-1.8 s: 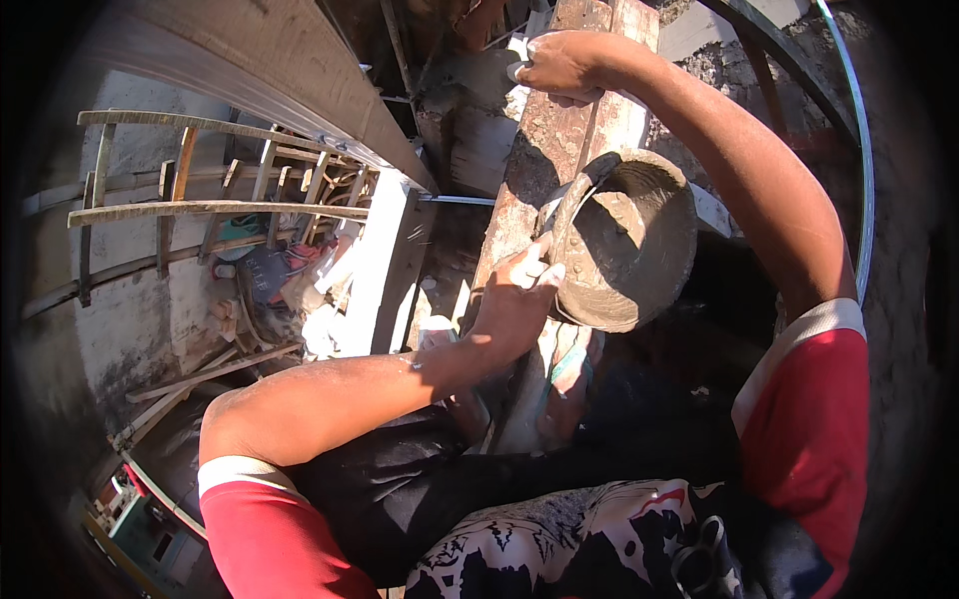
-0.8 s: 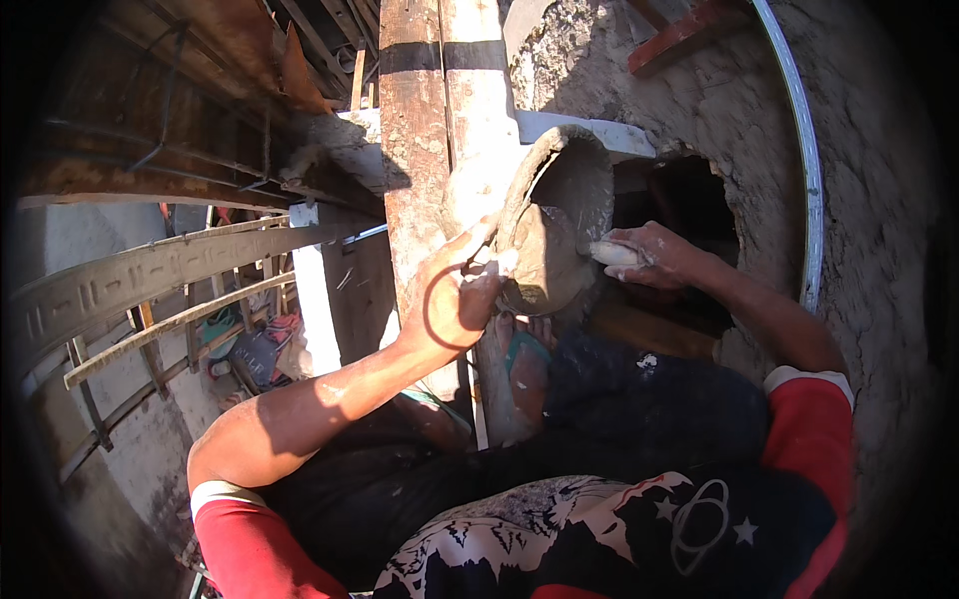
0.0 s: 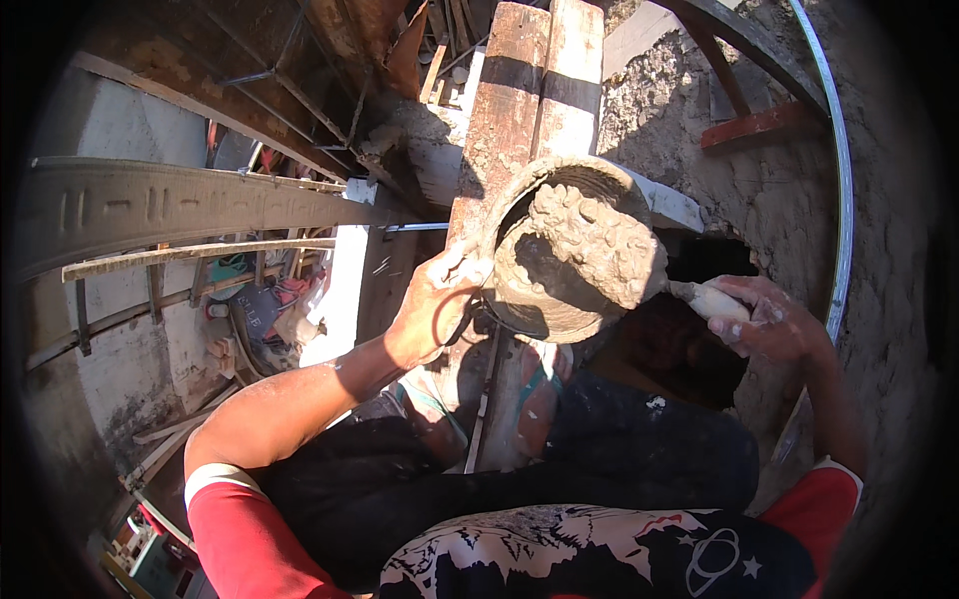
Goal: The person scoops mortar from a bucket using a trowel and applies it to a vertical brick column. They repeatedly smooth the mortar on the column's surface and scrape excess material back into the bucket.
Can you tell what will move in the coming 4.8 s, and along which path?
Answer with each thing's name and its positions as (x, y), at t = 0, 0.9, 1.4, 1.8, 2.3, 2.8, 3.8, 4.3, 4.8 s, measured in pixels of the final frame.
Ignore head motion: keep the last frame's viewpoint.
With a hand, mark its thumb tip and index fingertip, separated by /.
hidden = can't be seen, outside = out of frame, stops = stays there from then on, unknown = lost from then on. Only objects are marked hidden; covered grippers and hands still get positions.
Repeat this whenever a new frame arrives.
mortar-coated white bucket: (566, 252) (578, 262) (587, 281) (589, 258) (552, 253) (571, 252) (594, 278) (579, 247) (565, 253)
masonry trowel with wooden handle: (641, 273) (686, 241) (616, 308) (601, 299) (518, 160) (534, 117) (618, 306) (598, 301) (441, 117)
left hand: (483, 269)/(488, 239) (562, 306)/(547, 256) (558, 324)/(548, 336) (529, 283)/(528, 232) (479, 274)/(485, 246) (512, 281)/(513, 256) (558, 323)/(554, 279) (514, 275)/(508, 237) (497, 276)/(503, 248)
right hand: (710, 325)/(705, 298) (744, 307)/(747, 265) (643, 339)/(639, 313) (644, 349)/(639, 330) (622, 181)/(624, 200) (658, 184)/(641, 126) (648, 340)/(647, 304) (651, 355)/(641, 335) (500, 114)/(516, 146)

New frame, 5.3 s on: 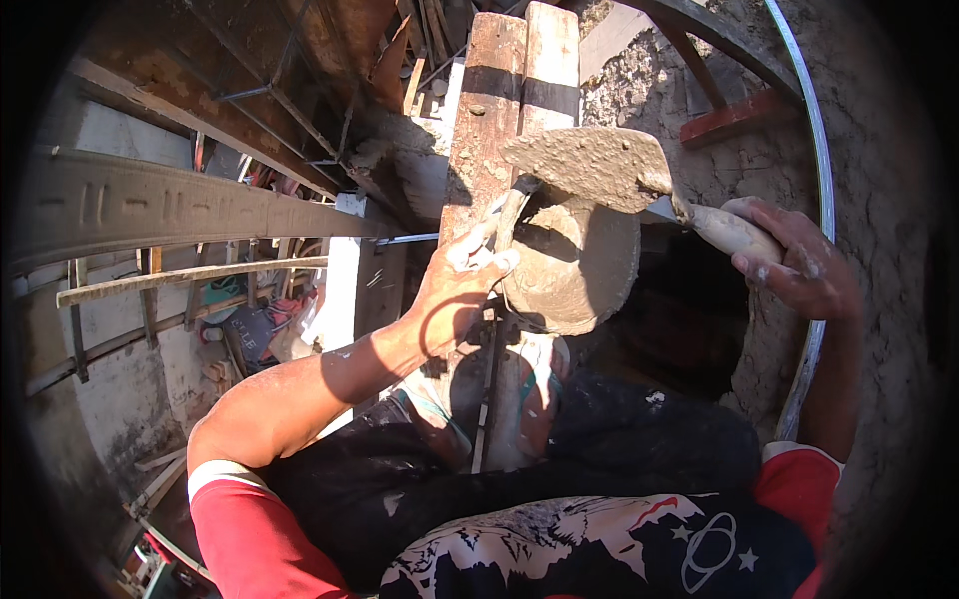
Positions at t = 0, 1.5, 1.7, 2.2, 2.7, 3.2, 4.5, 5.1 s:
mortar-coated white bucket: (566, 255) (460, 277) (476, 275) (508, 269) (516, 289) (473, 290) (489, 308) (478, 318)
masonry trowel with wooden handle: (637, 183) (509, 156) (404, 121) (599, 226) (543, 290) (517, 310) (527, 260) (513, 340)
left hand: (514, 259)/(516, 226) (395, 326)/(387, 289) (419, 325)/(404, 286) (468, 299)/(450, 251) (503, 334)/(490, 287) (420, 349)/(395, 308) (485, 362)/(453, 324) (444, 377)/(413, 343)
right hand: (737, 268)/(727, 212) (604, 161)/(601, 188) (439, 125)/(462, 149) (676, 266)/(668, 221) (584, 309)/(574, 283) (615, 324)/(602, 321) (588, 276)/(579, 254) (568, 352)/(550, 337)

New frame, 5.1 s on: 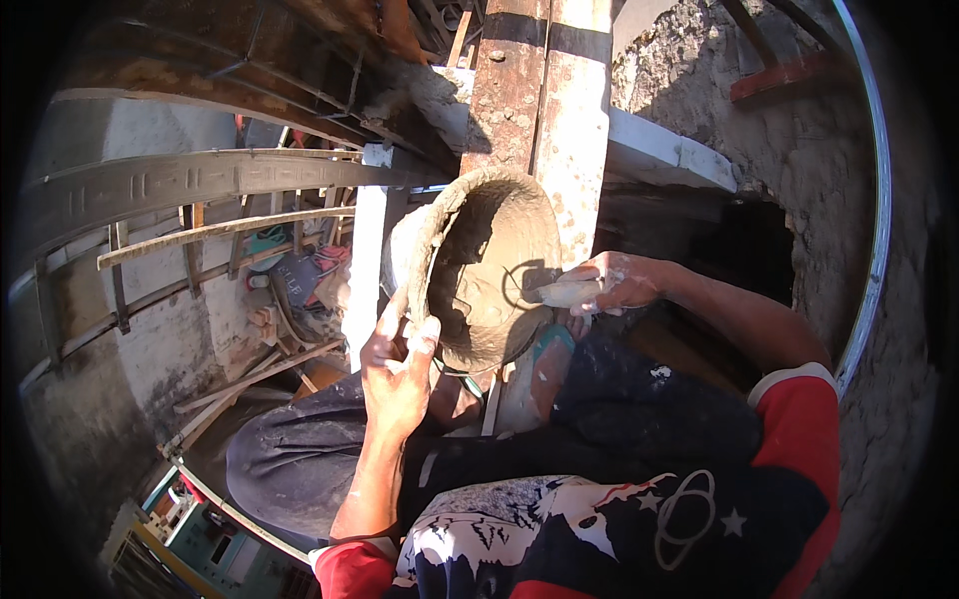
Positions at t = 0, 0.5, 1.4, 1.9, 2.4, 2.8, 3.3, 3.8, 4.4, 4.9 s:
mortar-coated white bucket: (477, 270) (445, 258) (436, 270) (445, 257) (443, 250) (448, 249) (460, 257) (439, 248) (424, 262) (444, 261)
masonry trowel with wooden handle: (521, 295) (519, 148) (447, 80) (538, 130) (468, 246) (484, 214) (513, 232) (496, 269) (394, 81) (533, 193)
left hand: (433, 328)/(410, 291) (391, 329)/(378, 301) (391, 347)/(375, 323) (414, 320)/(391, 295) (397, 305)/(377, 275) (412, 302)/(392, 273) (452, 314)/(422, 281) (398, 308)/(376, 279) (400, 319)/(376, 301) (425, 316)/(399, 289)
right hand: (577, 314)/(563, 296) (615, 165)/(609, 187) (491, 134)/(491, 102) (643, 196)/(615, 140) (532, 268)/(515, 250) (553, 251)/(540, 235) (538, 249)/(518, 238) (587, 284)/(572, 264) (408, 77)/(441, 91) (632, 221)/(604, 180)

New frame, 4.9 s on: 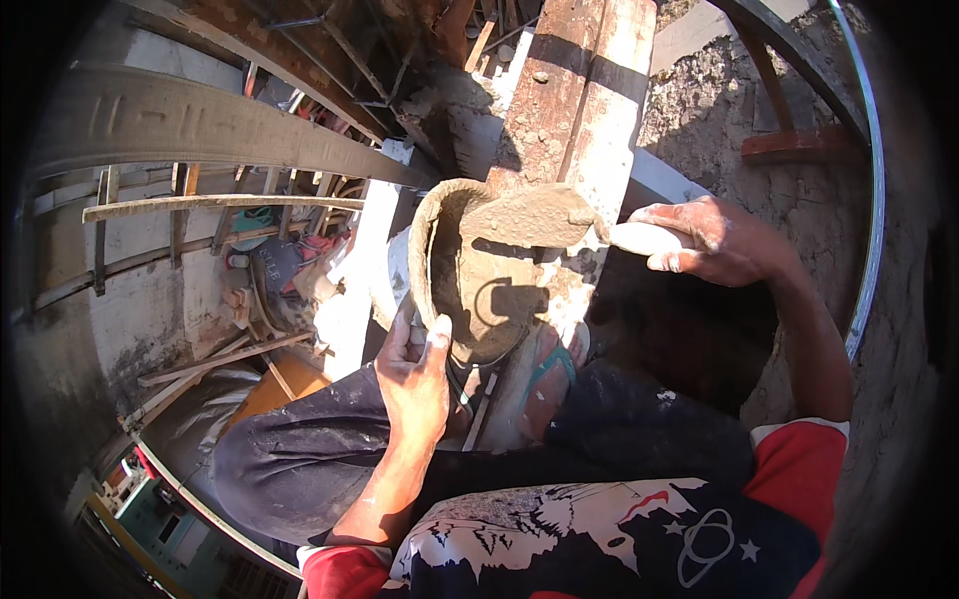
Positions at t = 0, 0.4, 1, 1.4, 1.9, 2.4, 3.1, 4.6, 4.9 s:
mortar-coated white bucket: (472, 274) (475, 280) (482, 266) (459, 256) (466, 259) (480, 278) (469, 257) (634, 341) (650, 338)
masonry trowel with wooden handle: (572, 222) (535, 256) (509, 306) (567, 141) (575, 147) (544, 265) (589, 211) (725, 213) (715, 209)
left hand: (447, 329)/(419, 296) (480, 350)/(455, 308) (426, 325)/(398, 289) (407, 317)/(386, 287) (438, 308)/(408, 279) (493, 339)/(476, 297) (414, 325)/(390, 292) (665, 375)/(640, 354) (671, 374)/(661, 366)
right hand: (663, 264)/(641, 220) (570, 268)/(557, 246) (586, 334)/(571, 302) (645, 167)/(632, 171) (677, 205)/(665, 153) (583, 283)/(568, 253) (679, 259)/(656, 236) (759, 292)/(765, 256) (751, 289)/(755, 253)

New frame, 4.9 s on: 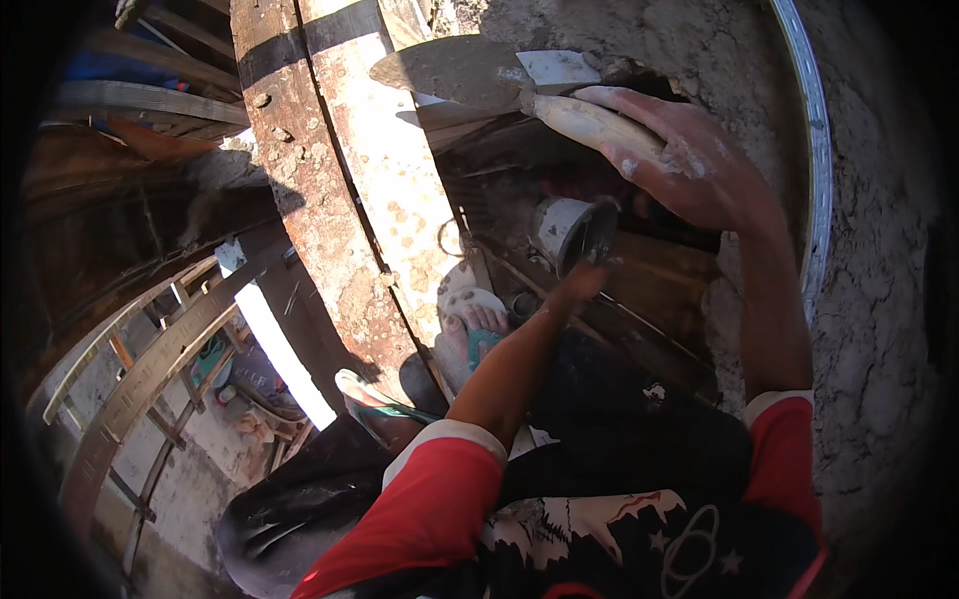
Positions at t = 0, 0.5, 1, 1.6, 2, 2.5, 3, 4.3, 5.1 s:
masonry trowel with wooden handle: (502, 87) (428, 114) (449, 120) (297, 154) (277, 157) (226, 172) (223, 173) (215, 202) (425, 143)
left hand: (619, 260)/(607, 254) (497, 342)/(505, 308) (307, 403)/(302, 363) (288, 435)/(287, 409) (280, 424)/(271, 402) (281, 418)/(271, 396) (279, 414)/(269, 389) (287, 379)/(276, 354) (294, 387)/(281, 365)
right hand: (622, 152)/(601, 98) (525, 151)/(504, 95) (545, 164)/(528, 113) (342, 224)/(333, 194) (339, 200)/(321, 181) (279, 184)/(252, 162) (277, 194)/(261, 162) (271, 220)/(253, 202) (526, 193)/(521, 156)

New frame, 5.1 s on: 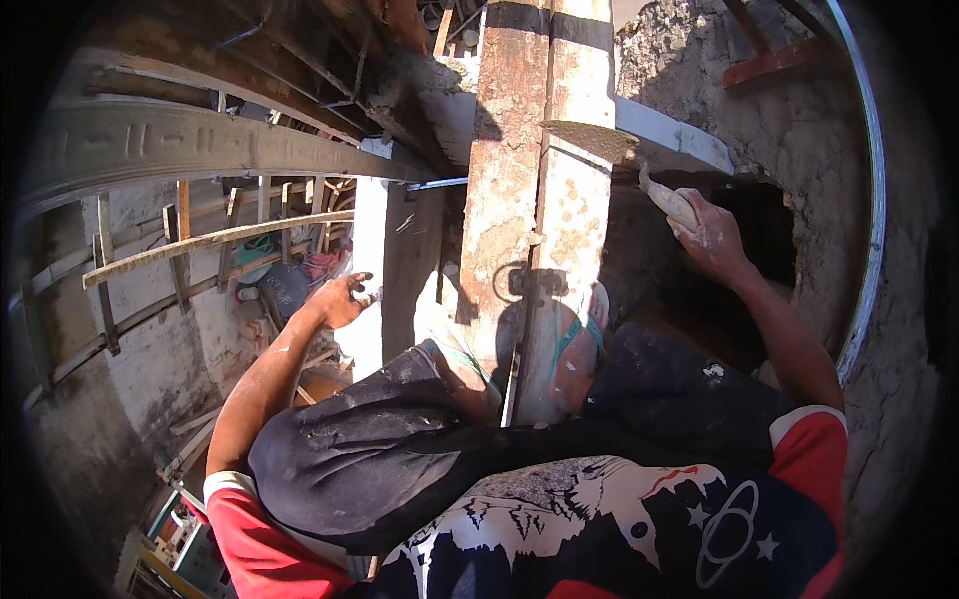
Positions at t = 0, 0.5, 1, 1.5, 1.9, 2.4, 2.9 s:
masonry trowel with wooden handle: (617, 150) (573, 103) (564, 107) (571, 104) (568, 103) (569, 104) (582, 98)
left hand: (374, 296)/(366, 272) (348, 305)/(339, 287) (345, 307)/(345, 290) (367, 287)/(364, 272) (355, 292)/(352, 275) (348, 282)/(340, 259) (240, 153)/(242, 151)
right hand: (673, 222)/(680, 194) (620, 168)/(627, 149) (599, 176)/(609, 145) (608, 176)/(616, 135) (598, 180)/(609, 136) (607, 164)/(620, 124) (634, 161)/(634, 118)

